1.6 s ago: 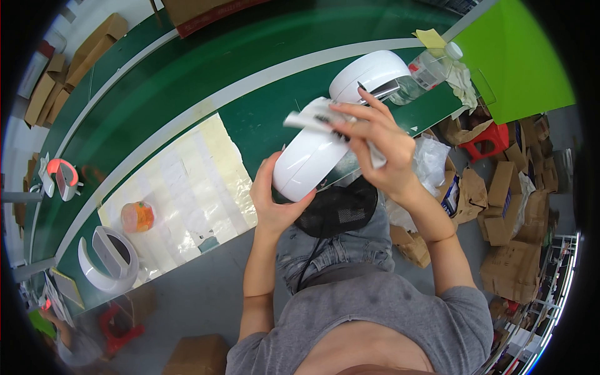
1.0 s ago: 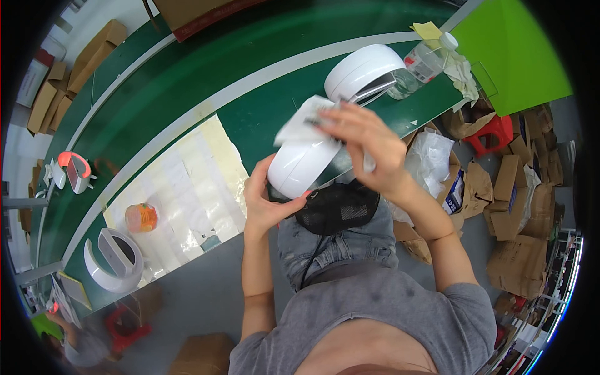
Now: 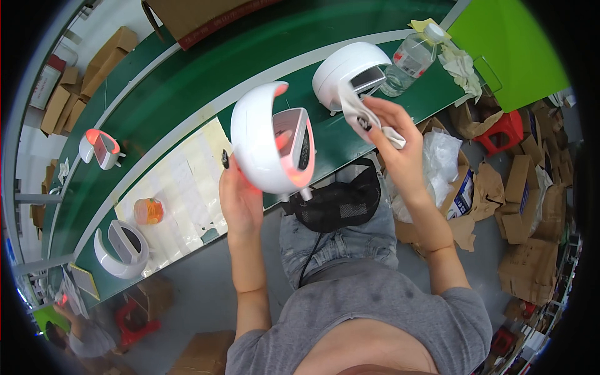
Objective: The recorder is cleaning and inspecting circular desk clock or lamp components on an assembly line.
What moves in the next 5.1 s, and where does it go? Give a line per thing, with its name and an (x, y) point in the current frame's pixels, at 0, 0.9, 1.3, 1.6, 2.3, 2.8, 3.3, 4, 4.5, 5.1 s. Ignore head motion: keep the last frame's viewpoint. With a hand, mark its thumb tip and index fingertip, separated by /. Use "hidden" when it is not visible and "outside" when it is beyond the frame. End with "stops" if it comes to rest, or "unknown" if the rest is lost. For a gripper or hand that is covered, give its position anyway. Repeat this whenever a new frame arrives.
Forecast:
white ring-shaped clock lamp: (272, 141) (271, 150) (281, 150) (285, 156) (275, 165) (283, 150) (286, 150) (271, 145) (292, 163) (388, 115)
white wiping cloth: (361, 114) (304, 108) (327, 134) (320, 132) (302, 125) (321, 96) (320, 111) (323, 86) (341, 126) (445, 111)
white ring-shaped clock lamp: (100, 148) (100, 148) (100, 148) (100, 148) (100, 148) (100, 148) (100, 148) (100, 148) (100, 148) (270, 13)
left hand: (228, 157)/(258, 133) (206, 163)/(235, 159) (223, 181)/(253, 166) (228, 175)/(250, 162) (249, 154)/(264, 142) (246, 156)/(261, 137) (265, 161)/(286, 144) (274, 156)/(313, 141) (295, 165)/(338, 172) (295, 47)/(283, 16)
right hand: (365, 130)/(357, 110) (323, 153)/(312, 126) (312, 176)/(294, 162) (316, 182)/(294, 172) (360, 165)/(335, 121) (344, 114)/(339, 89) (333, 169)/(314, 160) (342, 91)/(320, 62) (308, 139)/(289, 90) (416, 91)/(417, 75)

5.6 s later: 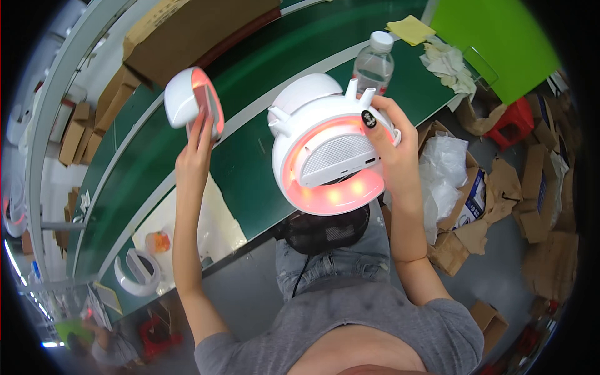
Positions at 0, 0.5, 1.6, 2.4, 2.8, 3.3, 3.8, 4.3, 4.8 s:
white ring-shaped clock lamp: (330, 155) (297, 184) (272, 201) (269, 193) (268, 195) (268, 188) (266, 192) stops
white wiping cloth: (395, 134) (352, 146) (313, 146) (238, 183) (245, 177) (256, 160) (249, 181) stops
white ring-shaped clock lamp: (194, 103) (173, 218) (168, 220) stops
left hand: (208, 141)/(210, 117) (191, 252)/(188, 233) (246, 210)/(241, 189) (262, 207)/(242, 178) (263, 206)/(245, 179) (261, 206)/(245, 176) (263, 206)/(247, 177) (261, 203)/(250, 181) (261, 201)/(250, 181)
right hand: (361, 120)/(361, 104) (325, 133)/(316, 121) (302, 145)/(297, 134) (238, 190)/(228, 184) (245, 183)/(237, 180) (248, 164)/(252, 155) (244, 189)/(239, 184) (243, 182)/(242, 176) (239, 187)/(240, 179)

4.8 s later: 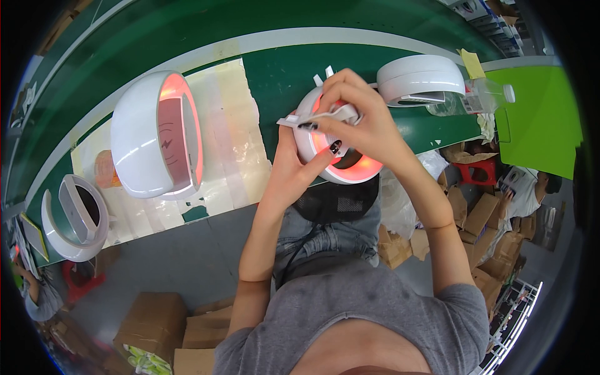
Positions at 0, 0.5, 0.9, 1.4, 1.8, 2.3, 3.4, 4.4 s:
white ring-shaped clock lamp: (333, 139) (331, 140) (329, 141) (330, 139) (332, 140) hidden (329, 134) (321, 130)
white wiping cloth: (333, 115) (328, 124) (329, 108) (326, 105) (327, 115) (327, 113) (348, 85) (340, 154)
right hand: (317, 120)/(323, 110) (312, 133)/(322, 121) (308, 119)/(323, 111) (306, 117)/(322, 115) (303, 122)/(321, 116) (305, 119)/(318, 113) (334, 79)/(344, 78) (332, 147)/(345, 146)

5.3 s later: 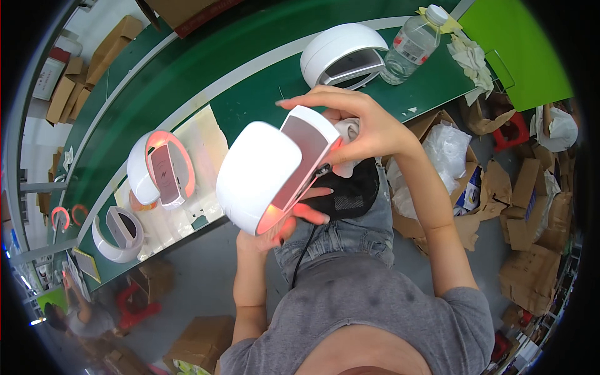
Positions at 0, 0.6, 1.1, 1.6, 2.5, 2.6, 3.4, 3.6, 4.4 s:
white ring-shaped clock lamp: (277, 172) (296, 143) (453, 101) (444, 63) (450, 66) (450, 66) (451, 69) (452, 70) (447, 66)
white wiping cloth: (347, 141) (365, 172) (451, 153) (438, 100) (440, 100) (440, 99) (440, 103) (445, 107) (304, 100)
white ring-shaped clock lamp: (160, 170) (160, 170) (160, 170) (160, 170) (227, 143) (239, 138) (276, 127) stops
left hand: (262, 185)/(306, 169) (211, 183)/(238, 168) (353, 350)/(459, 343) (358, 299)/(393, 258) (227, 176)/(194, 172) (241, 173)/(207, 168) (283, 160)/(250, 142) (284, 162)/(251, 142) (288, 162)/(253, 140)
right hand: (326, 165)/(291, 109) (341, 142)/(328, 119) (465, 126)/(476, 120) (450, 82)/(468, 84) (450, 84)/(466, 85) (450, 84)/(466, 85) (452, 87)/(470, 83) (461, 99)/(475, 96) (314, 102)/(320, 97)

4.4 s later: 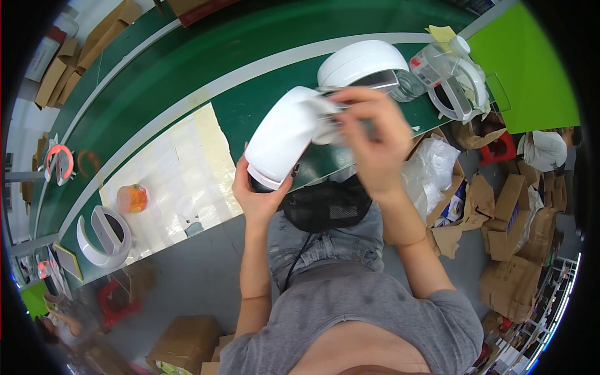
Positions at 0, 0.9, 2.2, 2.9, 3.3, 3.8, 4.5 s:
white wiping cloth: (323, 120) (309, 136) (268, 136) (297, 135) (265, 156) (201, 208) (160, 98)
white ring-shaped clock lamp: (284, 138) (278, 144) (253, 142) (222, 152) (194, 169) (165, 181) (111, 244)
white ring-shaped clock lamp: (59, 164) (59, 164) (59, 164) (59, 164) (59, 164) (59, 164) (124, 75)
left hand: (291, 174)/(255, 148) (283, 181)/(254, 152) (234, 179)/(230, 161) (206, 186)/(208, 167) (177, 213)/(183, 182) (163, 224)/(167, 194) (131, 275)/(127, 253)
right hand: (334, 124)/(341, 119) (325, 130)/(310, 104) (280, 173)/(269, 156) (311, 134)/(312, 120) (290, 157)/(277, 141) (223, 212)/(200, 212) (135, 93)/(148, 53)

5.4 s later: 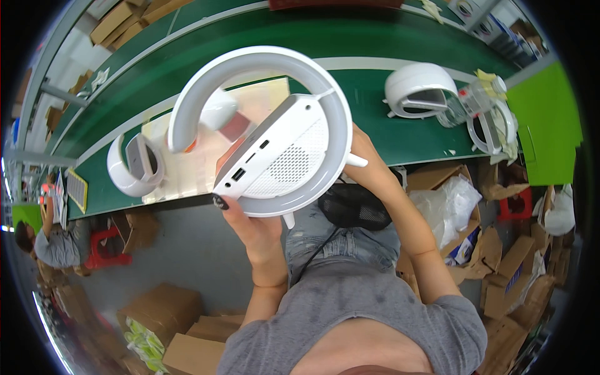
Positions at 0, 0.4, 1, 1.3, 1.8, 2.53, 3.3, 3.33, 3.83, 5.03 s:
white wiping cloth: (342, 126) (399, 174) (369, 162) (364, 163) (362, 166) (346, 165) (367, 162) (373, 160) (368, 153) (362, 161)
white ring-shaped clock lamp: (265, 133) (329, 122) (320, 125) stops
left hand: (211, 200)/(230, 146) (290, 138)/(303, 123) (294, 133)/(297, 124) (298, 134)/(299, 125) (302, 137)/(299, 125) (304, 137)/(300, 126) (300, 134)/(296, 126) (299, 134)/(296, 126) stops
right hand: (323, 149)/(322, 126) (401, 166)/(404, 168) (366, 160)/(368, 148) (365, 167)/(360, 151) (368, 172)/(357, 154) (356, 183)/(341, 162) (374, 171)/(362, 152) (376, 169)/(366, 152) (353, 155)/(358, 146) (353, 159)/(354, 149)

